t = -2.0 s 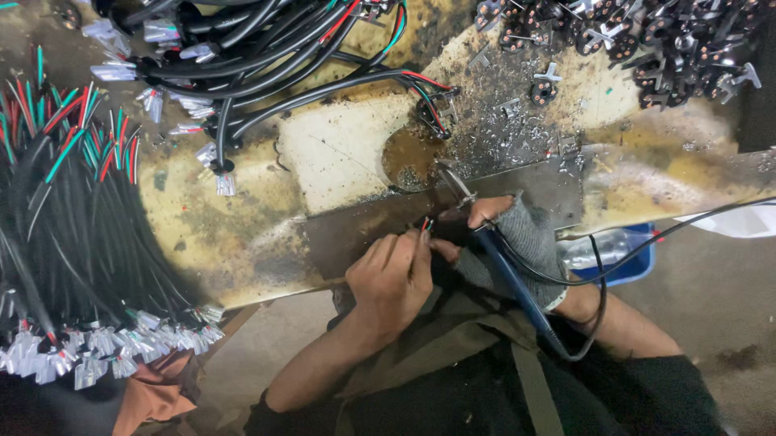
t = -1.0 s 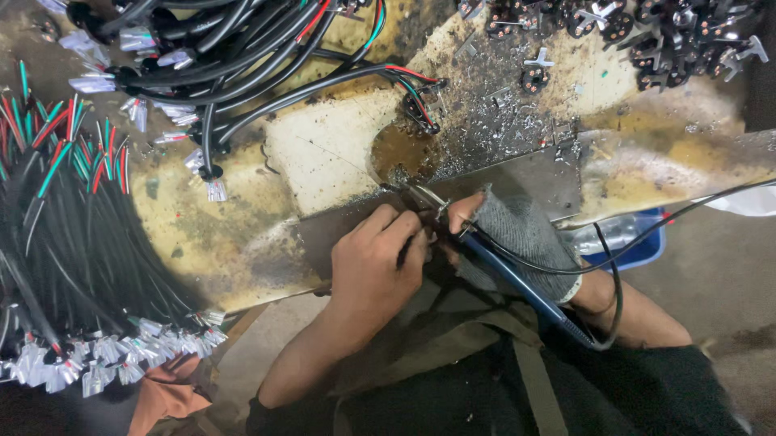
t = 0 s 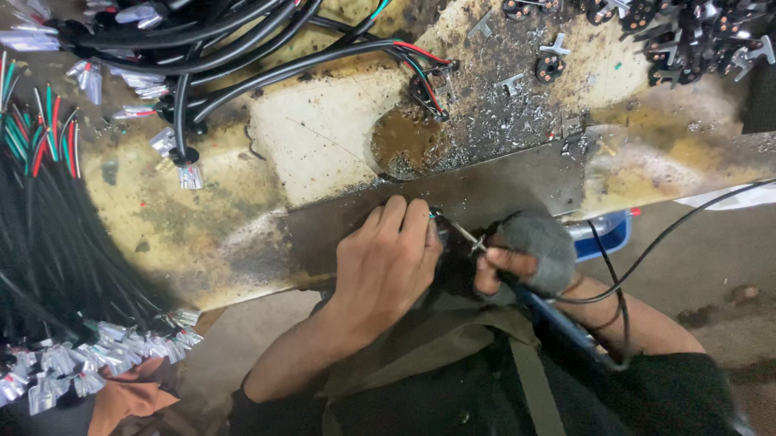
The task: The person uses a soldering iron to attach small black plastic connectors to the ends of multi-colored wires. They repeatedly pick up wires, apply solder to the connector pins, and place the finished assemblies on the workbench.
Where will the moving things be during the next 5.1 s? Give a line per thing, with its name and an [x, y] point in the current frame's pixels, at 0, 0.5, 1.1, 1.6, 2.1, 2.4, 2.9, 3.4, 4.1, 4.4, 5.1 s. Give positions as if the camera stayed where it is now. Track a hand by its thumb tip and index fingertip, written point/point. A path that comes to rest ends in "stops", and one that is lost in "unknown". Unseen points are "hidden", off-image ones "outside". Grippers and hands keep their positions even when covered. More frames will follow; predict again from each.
blue soldering iron: [533, 297] [551, 284] [531, 292] [531, 256] [628, 136] [552, 229] [564, 185] [515, 218] [510, 219] [508, 215] [512, 224]
pile of black cables with connectors: [200, 42] [200, 42] [200, 42] [200, 42] [200, 42] [200, 42] [200, 42] [200, 42] outside outside outside
black cable with colored wires: [427, 222] [428, 221] [429, 219] [425, 216] [426, 214] [425, 206] [429, 202] [429, 210] hidden hidden hidden
small round black connector: [435, 214] [436, 215] [435, 214] [432, 214] [434, 210] [434, 204] [437, 200] [442, 195] hidden hidden hidden
small round black connector: hidden hidden hidden hidden hidden hidden [521, 161] [467, 190] [464, 184] [456, 178] [449, 191]
left hand: [432, 229]/[420, 227] [433, 225]/[421, 221] [432, 222]/[420, 218] [430, 223]/[417, 220] [431, 221]/[418, 218] [429, 213]/[417, 210] [432, 210]/[420, 203] [435, 205]/[426, 202] [286, 55]/outside outside [82, 243]/[90, 264]
right hand: [499, 248]/[504, 256] [495, 254]/[508, 252] [483, 259]/[489, 274] [481, 247]/[487, 227] [579, 94]/[587, 66] [534, 190]/[514, 158] [535, 151]/[532, 122] [454, 197]/[487, 173] [443, 195]/[482, 167] [446, 193]/[481, 164] [457, 198]/[484, 175]

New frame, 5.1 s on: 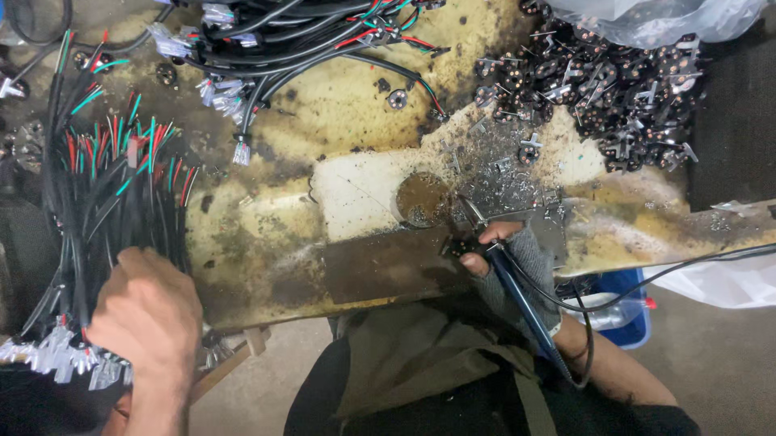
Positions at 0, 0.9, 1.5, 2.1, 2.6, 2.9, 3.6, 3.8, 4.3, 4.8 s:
blue soldering iron: [512, 281] [534, 286] [526, 289] [526, 288] [524, 296] [520, 301] [523, 309] [525, 354] [529, 352] [548, 347]
black cable with colored wires: [133, 224] [430, 292] [423, 274] [411, 285] [405, 285] [395, 242] [414, 281] [416, 278] [418, 277] [424, 276]
small round black connector: [456, 247] [454, 249] [454, 249] [454, 249] [454, 249] [454, 250] [448, 261] stops
left hand: [147, 266]/[146, 285] [434, 312]/[419, 323] [431, 270]/[432, 283] [444, 286]/[435, 274] [440, 278]/[431, 267] [410, 232]/[405, 232] [444, 275]/[433, 273] [444, 269]/[431, 270] [446, 271]/[435, 269] [451, 272]/[438, 269]
right hand: [464, 255]/[487, 237] [471, 261]/[505, 243] [460, 267]/[493, 248] [463, 275]/[500, 255] [455, 270]/[490, 256] [465, 271]/[489, 259] [487, 290]/[505, 266] [495, 302]/[502, 300] [498, 307]/[507, 314] [508, 298]/[516, 299]

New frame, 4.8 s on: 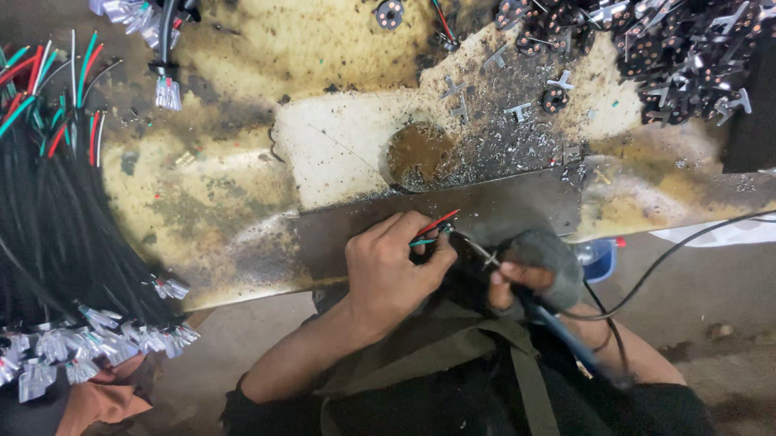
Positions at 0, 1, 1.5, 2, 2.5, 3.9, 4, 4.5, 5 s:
blue soldering iron: [540, 309] [513, 249] [512, 260] [518, 252] [507, 269] [500, 278] [503, 286] [509, 311] [521, 303]
black cable with colored wires: [415, 241] [413, 233] [416, 234] [406, 241] [392, 244] [405, 246] [409, 243] [410, 240] [414, 239]
small round black connector: [445, 228] [442, 225] [438, 216] [438, 232] [429, 247] [432, 240] [430, 240] [430, 233] [431, 232]
left hand: [444, 236]/[430, 233] [442, 234]/[424, 229] [436, 232]/[431, 220] [421, 230]/[420, 223] [417, 225]/[402, 236] [418, 240]/[407, 237] stops
right hand: [500, 257]/[510, 260] [455, 228]/[490, 204] [453, 233]/[477, 223] [451, 234]/[498, 204] [446, 254]/[481, 232] [452, 251]/[478, 219] [458, 260]/[478, 238] [470, 269]/[470, 275] [474, 263]/[477, 278]

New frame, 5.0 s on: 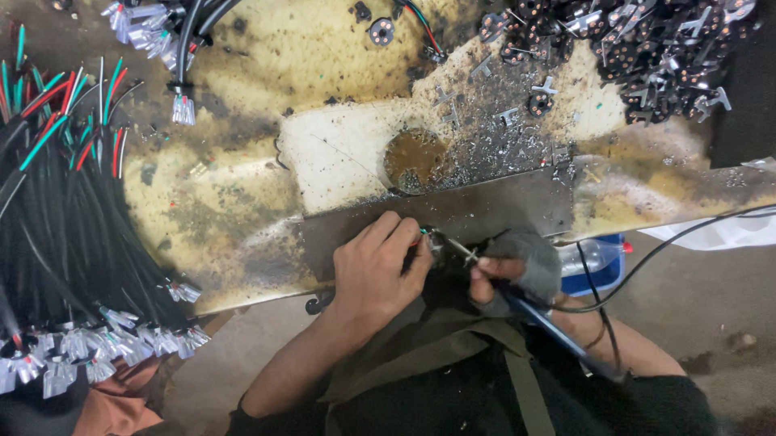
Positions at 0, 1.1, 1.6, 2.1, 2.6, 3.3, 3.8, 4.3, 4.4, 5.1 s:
blue soldering iron: [524, 305] [527, 306] [535, 302] [608, 149] [582, 160] [531, 205] [531, 243] [549, 214] [564, 198] [493, 255]
small round black connector: [429, 234] [429, 230] [431, 232] [429, 231] [433, 229] [434, 232] [432, 225] [435, 225] stops
small round black connector: hidden hidden hidden hidden [545, 120] [502, 149] [509, 164] [515, 176] [514, 176] [461, 218]
left hand: [424, 241]/[413, 241] [427, 238]/[414, 237] [428, 238]/[414, 240] [427, 234]/[413, 236] [430, 233]/[417, 235] [432, 236]/[417, 239] [432, 230]/[417, 234] [434, 230]/[419, 236] [433, 229]/[420, 235] [427, 235]/[409, 229]
right hand: [476, 267]/[480, 281] [486, 267]/[489, 282] [486, 249]/[498, 254] [569, 105]/[610, 100] [535, 126]/[582, 96] [504, 161]/[510, 153] [518, 203]/[501, 176] [521, 192]/[523, 159] [509, 188]/[548, 139] [446, 223]/[473, 208]

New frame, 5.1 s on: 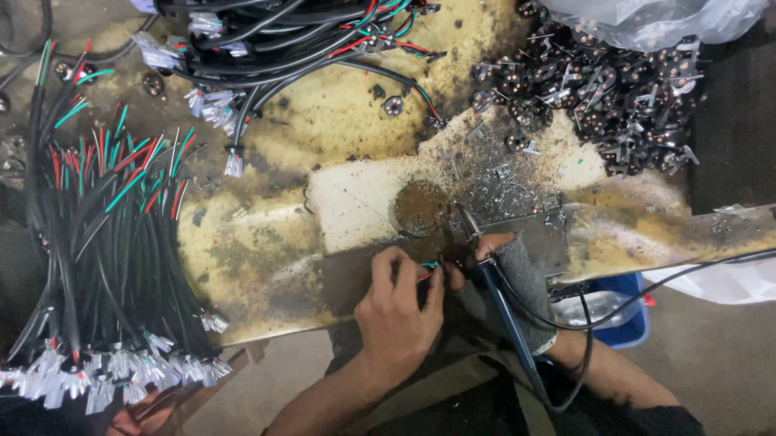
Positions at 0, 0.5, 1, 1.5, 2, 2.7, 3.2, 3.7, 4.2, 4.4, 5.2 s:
blue soldering iron: [500, 297] [504, 290] [497, 292] [548, 286] [537, 280] [526, 283] [519, 292] [497, 320] [538, 347] [540, 350] [538, 356]
black cable with colored wires: [420, 275] [316, 118] [307, 105] stops
black cable with colored wires: hidden hidden [145, 221] [456, 286] [431, 277] [407, 286] [412, 279] [401, 264] [411, 288] [416, 290] [419, 285]
small round black connector: [446, 263] [411, 55] hidden hidden hidden hidden hidden hidden hidden hidden hidden
small round black connector: [467, 260] [460, 251] [443, 250] [441, 254] [441, 254] [441, 254] [441, 254] [444, 266] [438, 275] stops
left hand: [436, 277]/[419, 270] [342, 207]/[309, 159] [153, 254]/[148, 260] [442, 313]/[434, 311] [439, 278]/[441, 276] [431, 279]/[429, 272] [420, 267]/[417, 257] [423, 254]/[414, 249] [435, 282]/[426, 277] [439, 287]/[423, 287] [443, 283]/[426, 284]
right hand: [454, 266]/[479, 252] [452, 262]/[482, 243] [447, 257]/[475, 252] [481, 254]/[515, 231] [466, 259]/[503, 236] [454, 265]/[485, 244] [457, 271]/[489, 250] [468, 276]/[467, 274] [482, 306]/[485, 314] [487, 301]/[492, 307] [505, 311]/[515, 321]

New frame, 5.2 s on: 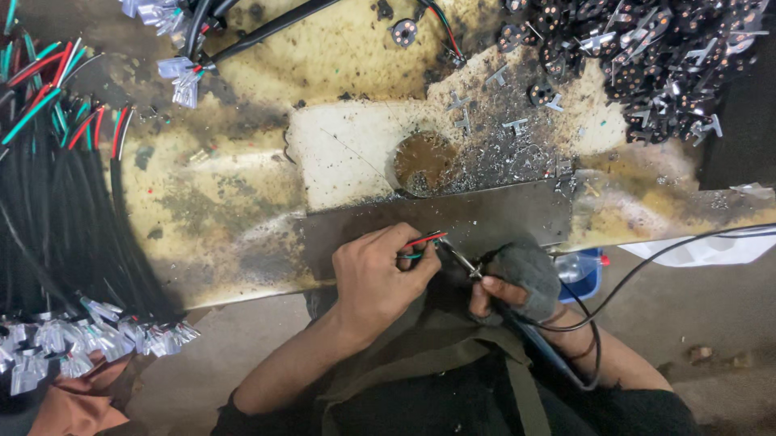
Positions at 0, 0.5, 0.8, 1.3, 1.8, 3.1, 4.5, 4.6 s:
blue soldering iron: [515, 317] [515, 318] [531, 307] [478, 267] [491, 277] [505, 270] [480, 286] [480, 283]
black cable with colored wires: [407, 247] [407, 246] [405, 245] [395, 245] [397, 254] [409, 249] [396, 280] [391, 274]
small round black connector: [436, 241] [436, 241] [436, 241] [440, 242] hidden hidden [419, 240] [419, 240]
left hand: [432, 246]/[415, 247] [432, 246]/[416, 250] [428, 245]/[412, 250] [418, 244]/[397, 247] [422, 249]/[420, 235] [419, 248]/[418, 240] [421, 281]/[419, 278] [416, 269]/[412, 266]
right hand: [487, 274]/[495, 283] [481, 291]/[481, 304] [481, 271]/[494, 262] [422, 244]/[453, 228] [436, 251]/[466, 235] [435, 234]/[440, 234] [445, 256]/[447, 247] [440, 263]/[448, 256]

